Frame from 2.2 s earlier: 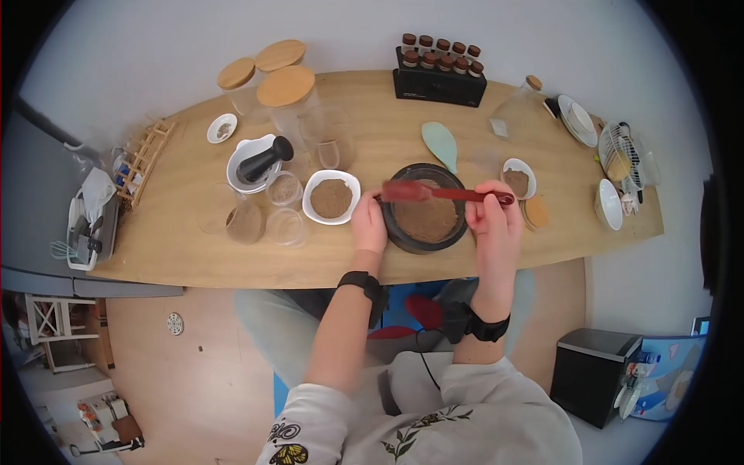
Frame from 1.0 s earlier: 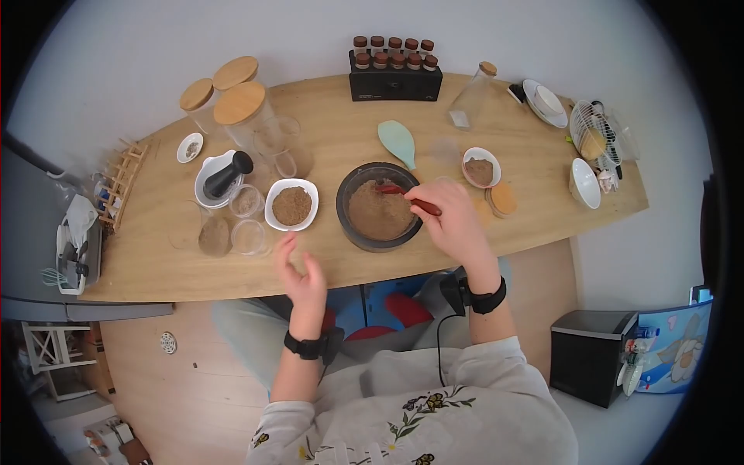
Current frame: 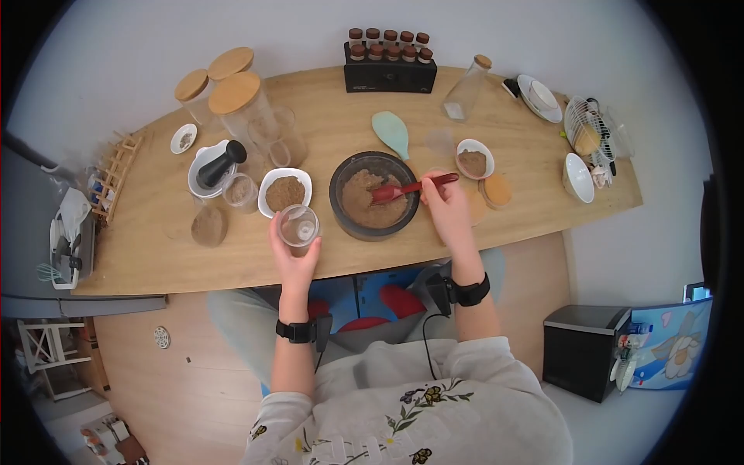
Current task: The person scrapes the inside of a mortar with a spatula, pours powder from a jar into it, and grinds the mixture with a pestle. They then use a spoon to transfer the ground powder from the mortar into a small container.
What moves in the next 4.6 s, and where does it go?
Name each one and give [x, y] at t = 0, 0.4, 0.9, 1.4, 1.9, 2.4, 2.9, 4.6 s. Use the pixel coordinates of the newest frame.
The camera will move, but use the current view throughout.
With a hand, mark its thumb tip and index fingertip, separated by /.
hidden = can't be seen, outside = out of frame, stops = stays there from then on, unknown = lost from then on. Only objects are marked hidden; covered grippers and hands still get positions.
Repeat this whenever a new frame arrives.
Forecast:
red spatula: [414, 187] [411, 191] [377, 217] [417, 178] [421, 175] [405, 186] stops
small clear glass jar: [299, 228] [313, 232] [318, 232] [317, 232] [317, 232] [316, 232] [316, 231] hidden
left hand: [319, 239]/[279, 213] [330, 247]/[298, 212] stops
right hand: [424, 181]/[421, 180] [431, 187]/[424, 184] [393, 223]/[392, 212] [427, 188]/[428, 179] [429, 168]/[430, 166] [425, 175]/[421, 177] [431, 175]/[425, 177] [427, 172]/[417, 177]

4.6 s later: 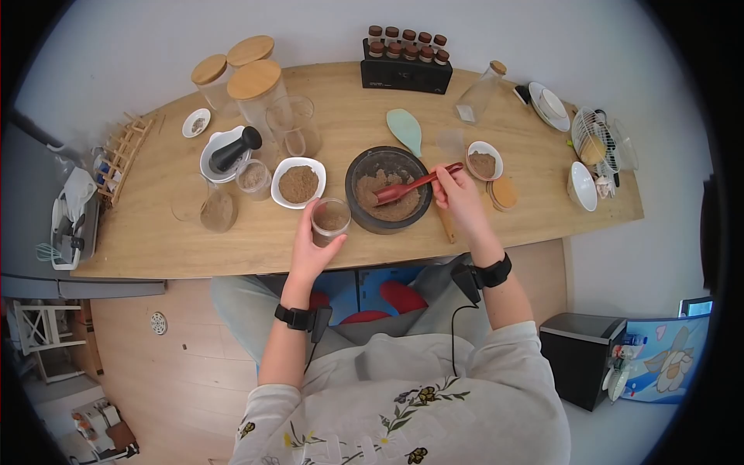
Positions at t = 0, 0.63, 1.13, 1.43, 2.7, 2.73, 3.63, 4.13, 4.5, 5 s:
red spatula: [418, 183] [418, 178] [401, 178] [402, 180] [415, 186] [416, 185] [415, 181] [438, 178] [435, 172] [420, 177]
right hand: [441, 169]/[431, 174] [450, 167]/[438, 170] [422, 173]/[415, 167] [418, 188]/[413, 178] [443, 176]/[436, 178] [444, 176]/[437, 178] [435, 183]/[430, 174] [443, 180]/[443, 174] [440, 168]/[444, 165] [433, 161]/[433, 166]

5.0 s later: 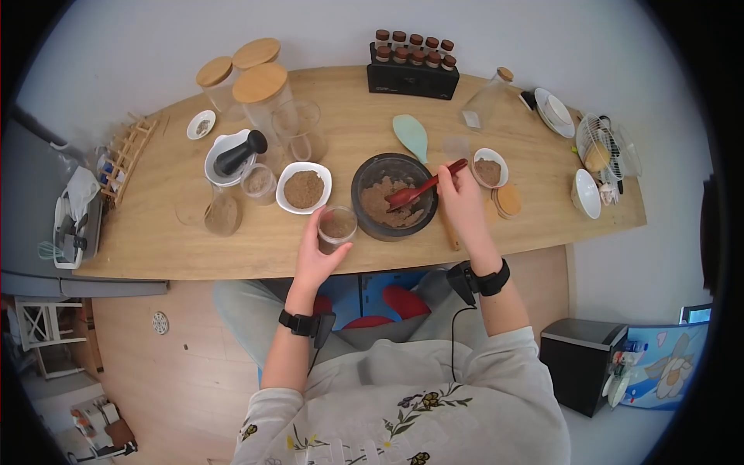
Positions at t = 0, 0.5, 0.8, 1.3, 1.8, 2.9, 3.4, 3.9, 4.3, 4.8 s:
red spatula: [427, 185] [427, 191] [416, 191] [410, 196] [444, 189] [419, 195] [422, 191] [412, 190] [437, 177] [436, 187]
right hand: [440, 170]/[439, 174] [456, 182]/[446, 185] [445, 185]/[436, 184] [423, 199]/[422, 189] [453, 184]/[456, 180] [447, 192]/[439, 188] [438, 195]/[435, 186] [427, 192]/[427, 185] [452, 185]/[451, 177] [452, 192]/[447, 184]

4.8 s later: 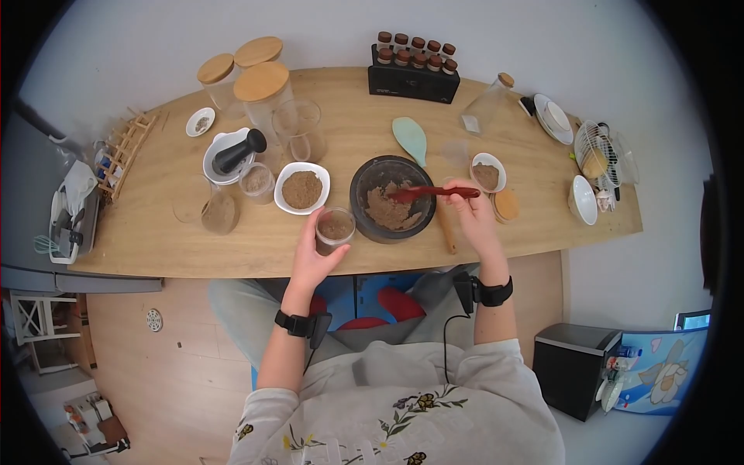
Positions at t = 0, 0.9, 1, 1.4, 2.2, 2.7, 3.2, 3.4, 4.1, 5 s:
red spatula: [435, 191] [428, 196] [424, 196] [403, 205] [436, 196] [431, 208] [427, 202] [432, 202] [423, 205] [413, 209]
right hand: [451, 196]/[446, 188] [458, 189]/[446, 191] [456, 189]/[444, 190] [428, 203]/[422, 196] [448, 196]/[449, 188] [441, 205]/[446, 198] [431, 206]/[438, 199] [435, 200]/[441, 193] [444, 200]/[438, 198] [446, 211]/[438, 206]

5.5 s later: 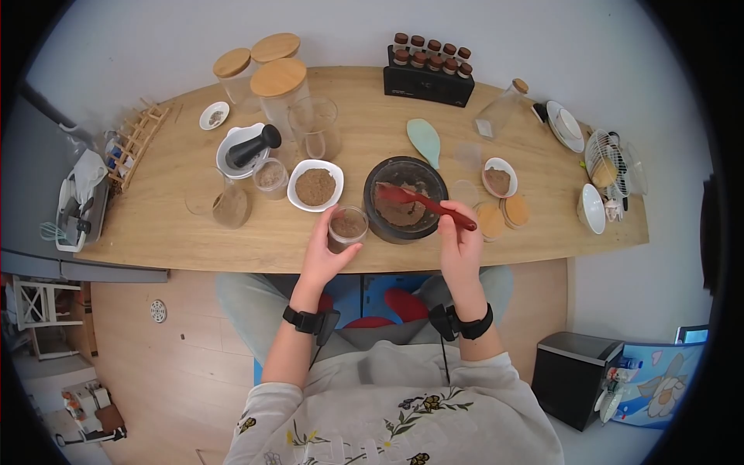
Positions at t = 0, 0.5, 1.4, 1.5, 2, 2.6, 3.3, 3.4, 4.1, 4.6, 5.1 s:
red spatula: [427, 202] [424, 203] [433, 205] [437, 204] [433, 202] [430, 200] [455, 189] [451, 198] [442, 206] [430, 206] [419, 207]
right hand: [440, 220]/[441, 209] [434, 217]/[435, 204] [464, 202]/[454, 200] [469, 200]/[458, 200] [465, 199]/[454, 197] [444, 212]/[444, 201] [471, 196]/[468, 190] [469, 198]/[466, 193] [474, 204]/[463, 201] [449, 219]/[447, 209] [433, 219]/[435, 207]

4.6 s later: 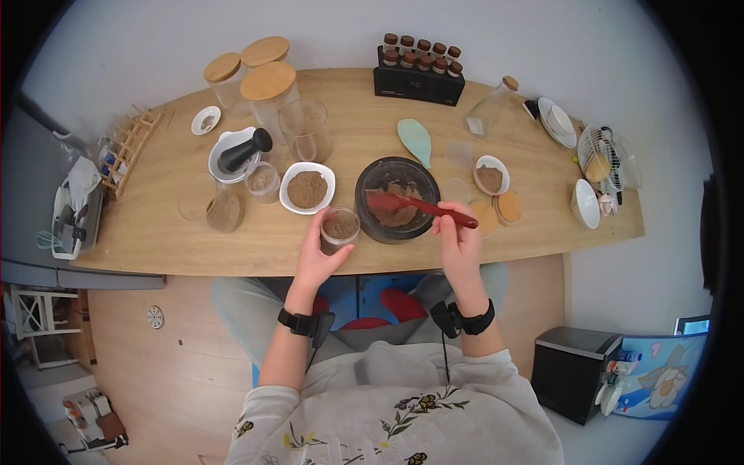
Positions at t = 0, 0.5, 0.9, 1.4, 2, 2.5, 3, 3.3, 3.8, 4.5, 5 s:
red spatula: [421, 206] [410, 206] [422, 198] [447, 193] [426, 203] [400, 217] [439, 200] [448, 198] [426, 198] [399, 214] [423, 202]
right hand: [441, 218]/[438, 208] [424, 218]/[426, 206] [434, 205]/[436, 196] [461, 198]/[460, 190] [456, 197]/[446, 196] [423, 222]/[419, 211] [451, 206]/[450, 198] [458, 192]/[461, 191] [451, 194]/[444, 192] [423, 220]/[417, 208] [432, 208]/[433, 199]

